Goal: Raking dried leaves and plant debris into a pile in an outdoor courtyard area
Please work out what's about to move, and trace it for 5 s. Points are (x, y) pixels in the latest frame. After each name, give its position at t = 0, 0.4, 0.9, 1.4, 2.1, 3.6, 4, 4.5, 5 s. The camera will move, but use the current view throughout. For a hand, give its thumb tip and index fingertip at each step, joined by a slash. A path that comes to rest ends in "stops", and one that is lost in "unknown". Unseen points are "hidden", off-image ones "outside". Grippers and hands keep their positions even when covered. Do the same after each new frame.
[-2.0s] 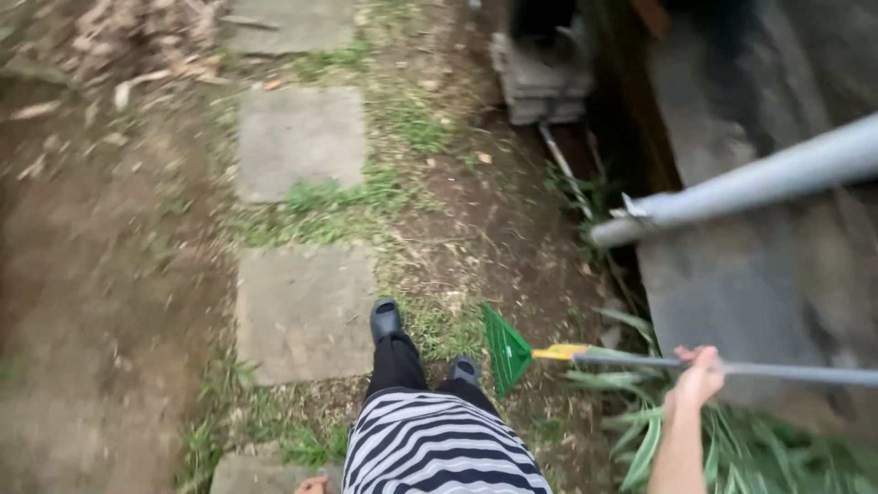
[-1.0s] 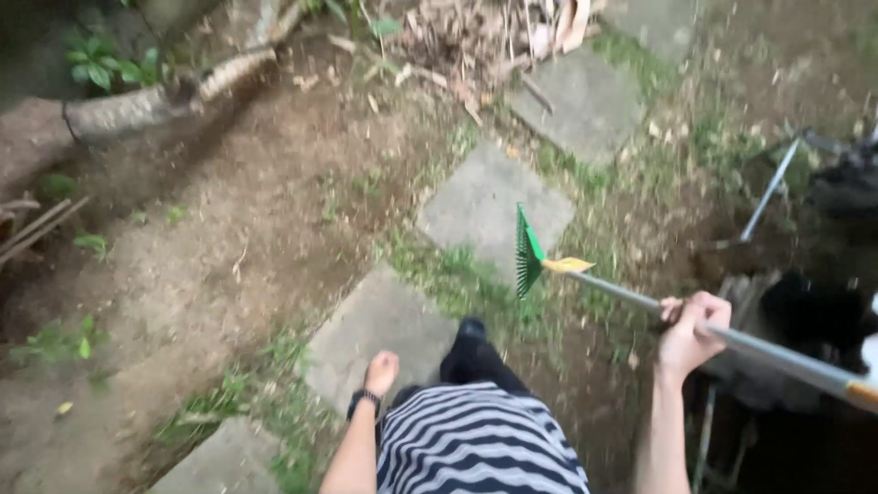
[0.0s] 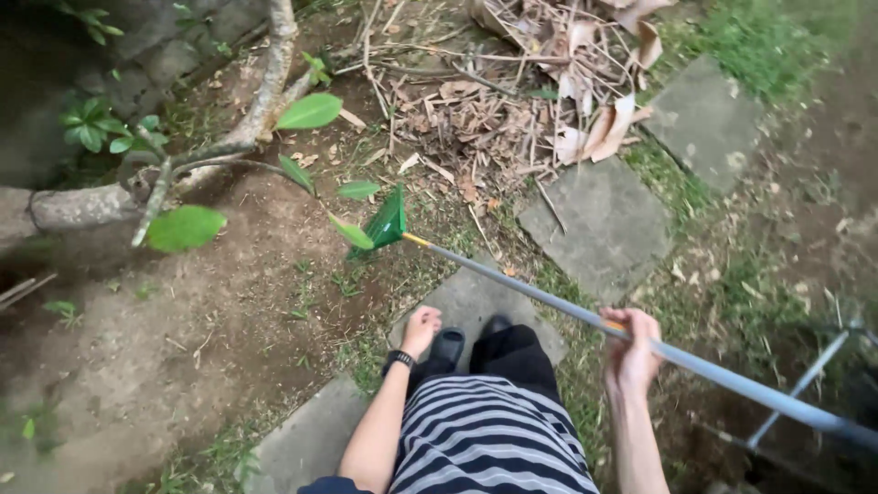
green leaf rake with gray handle: (583, 316) (643, 223) (627, 214) (613, 205) (481, 131) (341, 8) outside outside outside
left hand: (434, 317)/(440, 315) (499, 262)/(503, 262) (529, 224)/(523, 234) (546, 212)/(543, 210) (451, 179)/(454, 181) (240, 59)/(254, 59) (243, 62)/(256, 62) outside outside
right hand: (638, 312)/(632, 316) outside unknown

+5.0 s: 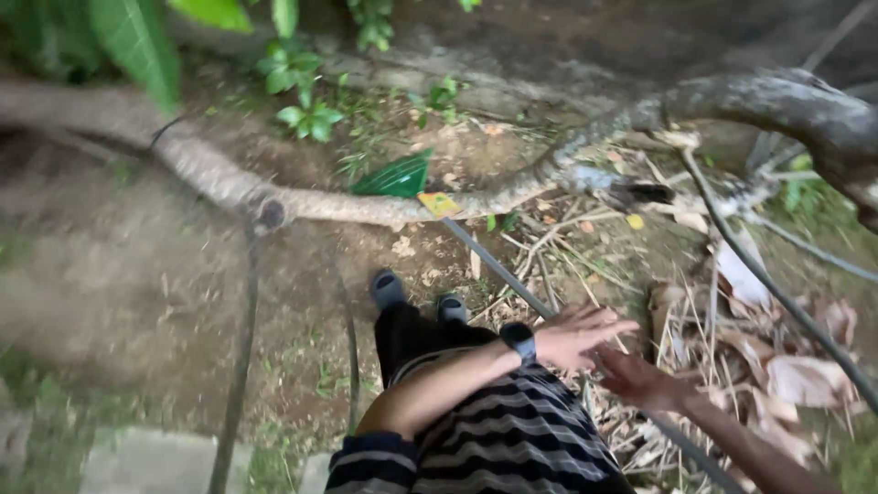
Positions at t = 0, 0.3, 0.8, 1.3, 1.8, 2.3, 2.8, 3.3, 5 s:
green leaf rake with gray handle: (535, 303) (541, 282) (439, 85) (223, 178) (374, 171) (425, 136) (401, 156) (418, 143) (394, 144)
left hand: (592, 366)/(636, 326) (593, 339)/(602, 328) (478, 66)/(478, 75) (128, 160)/(175, 189) (328, 181)/(345, 195) (387, 77)/(395, 113) (368, 77)/(374, 113) (399, 54)/(396, 95) (385, 63)/(375, 107)
right hand: (597, 383)/(580, 351) (640, 358)/(589, 323) (507, 224)/(488, 217) (297, 195)/(274, 145) (392, 162)/(392, 160) (458, 141)/(454, 138) (436, 161)/(435, 160) (445, 145)/(442, 141) (415, 149)/(405, 148)

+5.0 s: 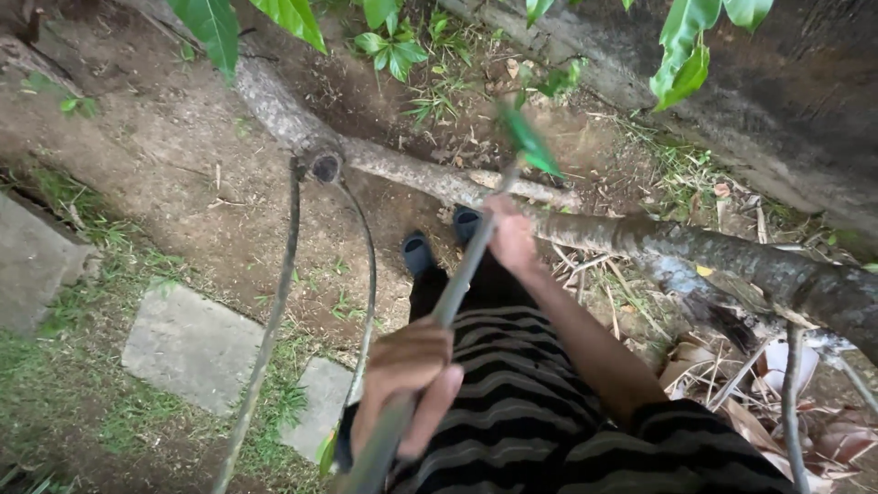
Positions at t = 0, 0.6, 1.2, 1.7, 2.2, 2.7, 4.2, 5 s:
green leaf rake with gray handle: (460, 281) (488, 262) (480, 269) (473, 289) (532, 256) (529, 288) (509, 262) (494, 261)
left hand: (461, 369)/(433, 402) (499, 333)/(481, 359) (480, 354)/(438, 385) (477, 398)/(445, 431) (555, 295)/(525, 327) (594, 436)/(521, 438) (536, 315)/(506, 358) (522, 314)/(493, 350)
right hand: (490, 216)/(480, 211) (516, 188)/(502, 182) (518, 182)/(508, 190) (492, 224)/(485, 221) (559, 205)/(551, 205) (529, 219)/(524, 223) (520, 181)/(510, 180) (522, 184)/(501, 180)

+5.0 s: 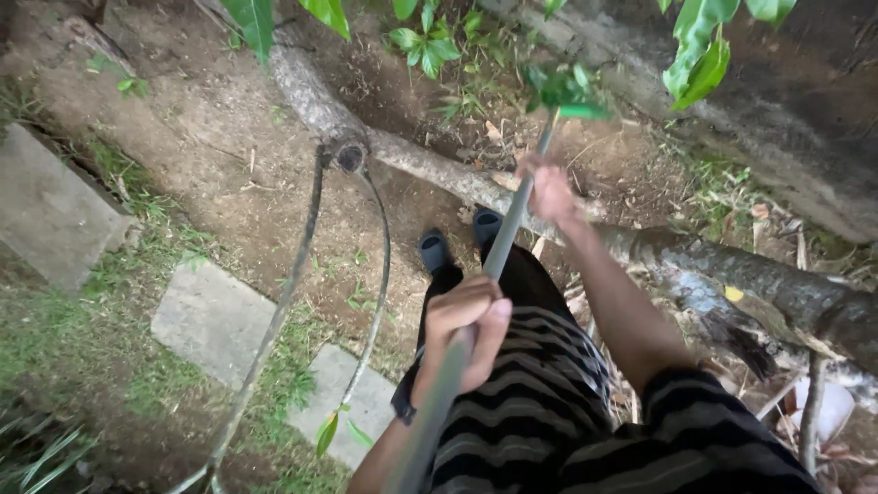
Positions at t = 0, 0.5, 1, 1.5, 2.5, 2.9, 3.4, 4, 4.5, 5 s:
green leaf rake with gray handle: (498, 254) (504, 262) (502, 278) (459, 287) (429, 274) (384, 287) (404, 240) (394, 252) (372, 286) (363, 286)
left hand: (506, 300)/(475, 334) (499, 328)/(472, 362) (501, 360)/(470, 394) (421, 361)/(404, 397) (387, 362)/(372, 389) (294, 425)/(296, 443) (355, 297)/(350, 329) (323, 329)/(316, 364) (263, 442)/(253, 458) (283, 386)/(267, 431)
right hand: (538, 183)/(518, 177) (549, 185)/(538, 179) (537, 203)/(525, 200) (505, 215)/(494, 213) (480, 196)/(466, 191) (432, 223)/(423, 220) (458, 160)/(451, 164) (439, 178)/(428, 166) (422, 225)/(412, 219) (416, 210)/(404, 211)

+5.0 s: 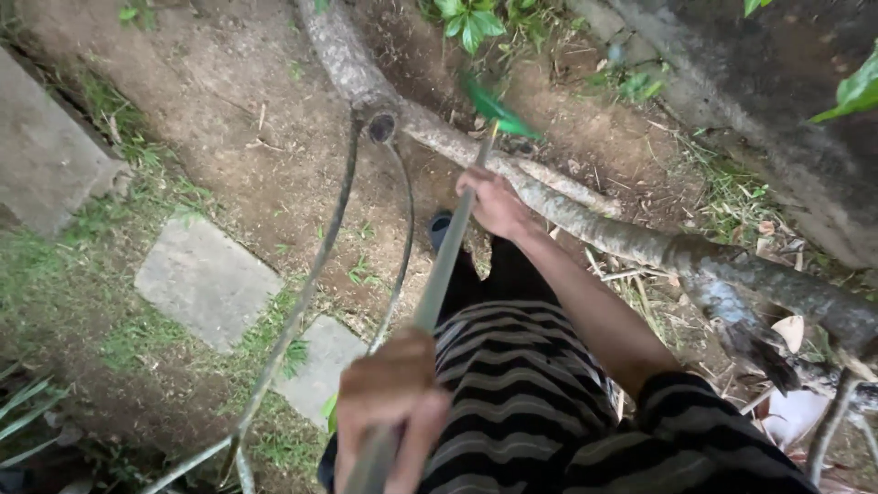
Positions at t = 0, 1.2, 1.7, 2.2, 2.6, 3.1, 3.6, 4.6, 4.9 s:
green leaf rake with gray handle: (442, 272) (472, 257) (486, 274) (392, 359) (450, 291) outside outside outside (367, 465)
left hand: (446, 388)/(415, 433) (503, 366)/(476, 410) (509, 397)/(476, 425) outside outside outside outside outside (151, 455)/(173, 448)
right hand: (471, 193)/(460, 193) (489, 189)/(480, 183) (498, 198)/(493, 200) (444, 265)/(433, 263) (480, 315)/(463, 322) outside outside outside outside

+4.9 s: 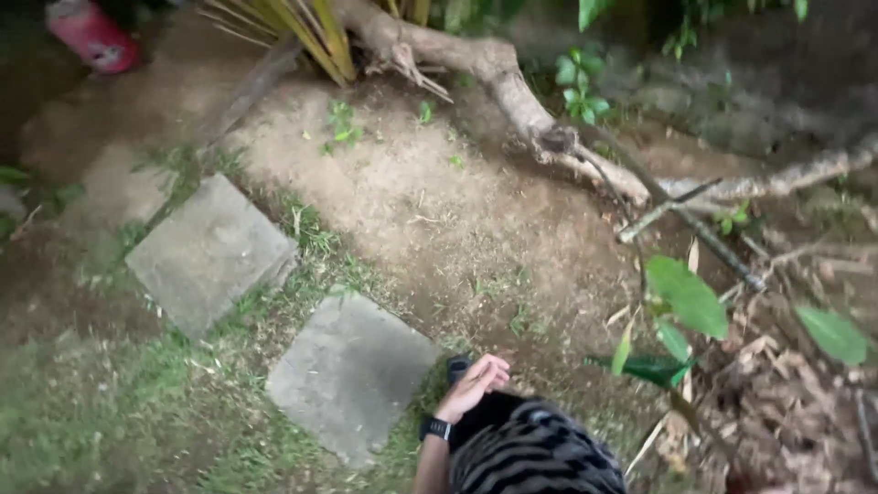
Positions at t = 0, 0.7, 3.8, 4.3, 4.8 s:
green leaf rake with gray handle: (700, 425) (541, 383) (549, 261) (571, 273) (561, 324)
left hand: (496, 365)/(508, 368) (397, 348)/(398, 352) (544, 259)/(546, 262) (511, 278)/(516, 276) (513, 280)/(518, 279)
right hand: (725, 467)/(757, 471) (539, 428)/(546, 423) (523, 301)/(529, 306) (563, 285)/(570, 287) (522, 358)/(527, 358)

